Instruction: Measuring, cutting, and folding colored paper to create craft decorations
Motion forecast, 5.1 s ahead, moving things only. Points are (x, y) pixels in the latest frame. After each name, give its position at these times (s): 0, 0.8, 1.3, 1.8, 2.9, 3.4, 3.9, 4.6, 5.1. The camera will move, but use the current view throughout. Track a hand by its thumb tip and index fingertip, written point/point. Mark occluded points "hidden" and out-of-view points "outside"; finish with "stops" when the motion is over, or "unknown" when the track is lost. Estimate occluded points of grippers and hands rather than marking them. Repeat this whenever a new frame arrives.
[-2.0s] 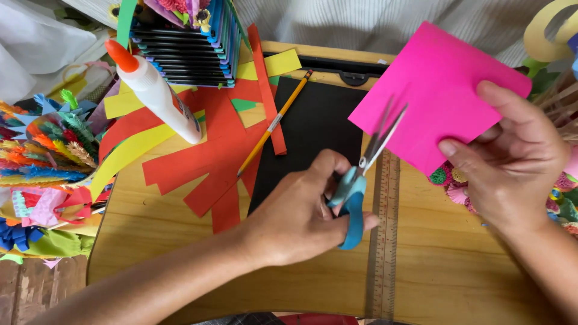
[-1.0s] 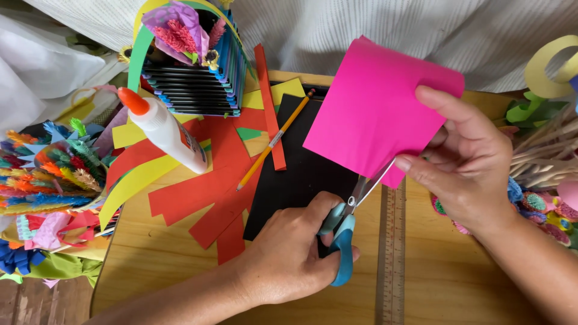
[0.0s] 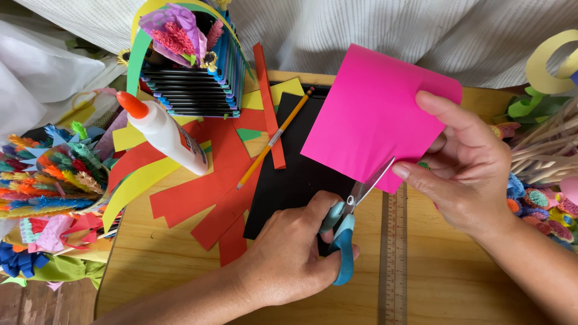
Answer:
blue-handled scissors: (348, 209) (347, 209) (348, 207) (348, 208) (347, 216) (346, 216) (347, 215) (350, 226) (354, 223)
left hand: (351, 253)/(341, 218) (350, 250)/(342, 218) (349, 250)/(344, 216) (344, 250)/(346, 220) (350, 251)/(342, 218) (350, 248)/(350, 207) (348, 250)/(351, 213) (348, 248)/(328, 240) (344, 248)/(328, 243)
right hand: (398, 173)/(424, 100) (397, 172)/(424, 99) (399, 170)/(426, 97) (399, 169)/(425, 98) (388, 185)/(413, 102) (387, 184)/(416, 100) (388, 184)/(415, 101) (395, 185)/(420, 103) (382, 194)/(401, 117)

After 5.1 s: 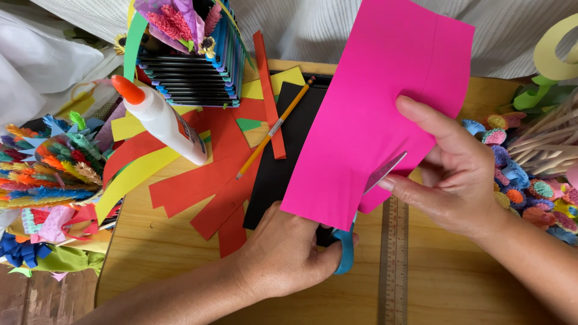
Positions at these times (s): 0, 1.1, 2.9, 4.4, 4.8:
blue-handled scissors: (355, 213) (355, 219) (350, 206) (353, 180) (349, 171)
wide pink paper sheet: (381, 110) (403, 106) (383, 134) (359, 140) (326, 154)
left hand: (344, 237)/(328, 233) (331, 239)/(325, 233) (319, 205)/(342, 205) (293, 192)/(310, 193) (258, 191)/(269, 195)
right hand: (384, 183)/(404, 105) (407, 162)/(432, 89) (399, 172)/(414, 106) (414, 152)/(431, 101) (411, 167)/(399, 121)

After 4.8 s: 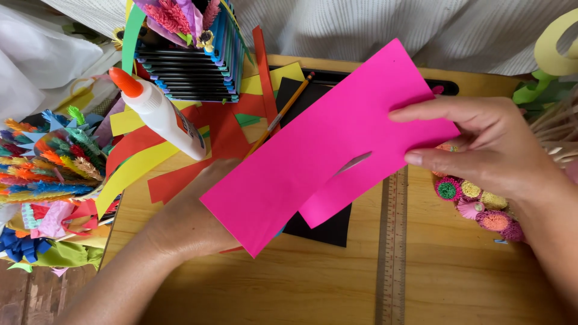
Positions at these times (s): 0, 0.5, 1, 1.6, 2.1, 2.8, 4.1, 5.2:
blue-handled scissors: (348, 166) (317, 199) (317, 207) (341, 189) (342, 186) (350, 189) (325, 208) (351, 192)
wide pink paper sheet: (325, 149) (309, 163) (307, 173) (308, 171) (308, 169) (291, 189) (285, 194) (273, 218)
left hand: (257, 186)/(268, 189) (278, 212)/(276, 211) (288, 225)/(275, 219) (265, 217)/(261, 218) (275, 226)/(264, 218) (266, 206)/(256, 204) (264, 194)/(255, 194) (268, 196)/(261, 204)
right hand: (410, 162)/(399, 116) (388, 180)/(378, 135) (383, 183)/(379, 141) (385, 177)/(380, 136) (384, 177)/(381, 135) (392, 179)/(386, 134) (381, 185)/(377, 142) (380, 186)/(369, 157)

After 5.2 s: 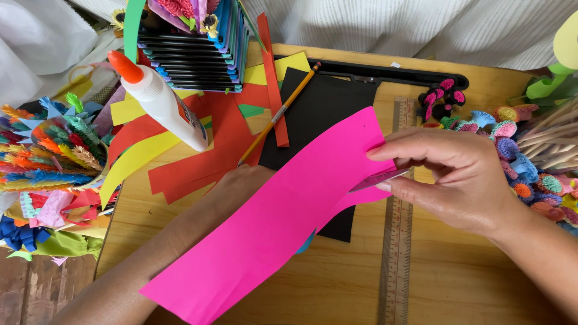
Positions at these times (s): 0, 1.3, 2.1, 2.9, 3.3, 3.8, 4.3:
blue-handled scissors: (354, 189) (275, 107) (216, 88) (286, 123) (321, 174) (293, 128) (233, 147)
wide pink paper sheet: (275, 215) (294, 235) (170, 247) (179, 219) stops
narrow pink paper strip: hidden (360, 238) (244, 217) (304, 236) (304, 236) (315, 238) (267, 248)
black paper sheet: (316, 113) (316, 113) (316, 113) (316, 113) (316, 151) (332, 175) (316, 170)
left hand: (269, 191)/(261, 199) (269, 153)/(272, 140) (217, 141)/(221, 78) (280, 159)/(264, 144) (298, 201)/(291, 190) (277, 173)/(281, 147) (212, 172)/(211, 180)
right hand: (385, 183)/(375, 153) (382, 201)/(366, 184) (259, 173)/(249, 160) (327, 237)/(310, 200) (336, 266)/(317, 212) (329, 276)/(322, 225) (273, 282)/(253, 222)

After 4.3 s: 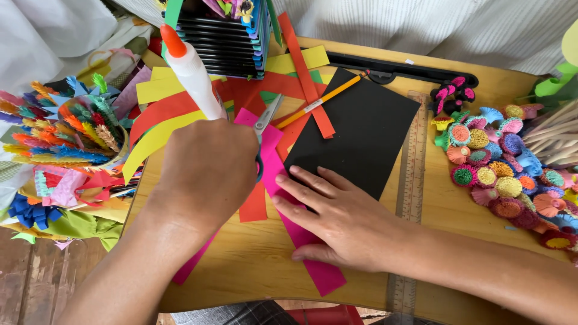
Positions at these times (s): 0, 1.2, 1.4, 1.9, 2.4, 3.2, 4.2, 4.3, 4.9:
blue-handled scissors: (259, 129) (240, 150) stops
narrow pink paper strip: (294, 221) (310, 253) stops
black paper sheet: (350, 144) (353, 147) (352, 147) (352, 148) (349, 145) (356, 149) (361, 158) stops
clear plastic ruler: (409, 200) (409, 200) (409, 200) (409, 200) (412, 188) (416, 184) (394, 193) stops
left hand: (236, 153)/(234, 161) (345, 230)/(334, 180) (332, 207)/(338, 178) (335, 206)/(340, 189) (332, 204)/(338, 190) (360, 212)/(362, 199) (364, 229)/(372, 171) stops
right hand: (292, 259)/(275, 201) (396, 303)/(378, 270) (409, 302)/(380, 265) (402, 310)/(388, 268) (415, 292)/(412, 283) (413, 292)/(404, 277) (385, 252)/(393, 185) (382, 247)/(389, 180) (381, 245)/(390, 170)

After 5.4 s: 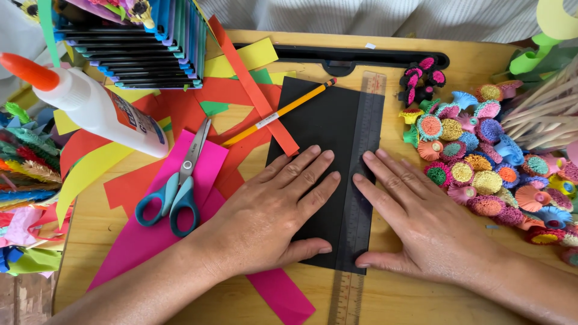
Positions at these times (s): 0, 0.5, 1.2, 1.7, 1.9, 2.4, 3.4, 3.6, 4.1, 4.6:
yellow pencil: (275, 114) (275, 114) (275, 114) (275, 114) (275, 114) (275, 114) (275, 114) (288, 106) (287, 62) (297, 173)
left hand: (331, 246)/(337, 176) (331, 249)/(347, 185) (340, 257)/(349, 184) (340, 258)/(350, 185) (344, 268)/(349, 184) (345, 268)/(350, 185) (339, 238)/(337, 183) (258, 140)/(264, 136) (267, 86)/(249, 90) (341, 232)/(344, 244)
right hand: (356, 266)/(357, 178) (361, 238)/(355, 180) (359, 241)/(359, 170) (359, 242)/(359, 170) (358, 245)/(361, 171) (360, 258)/(362, 172) stops

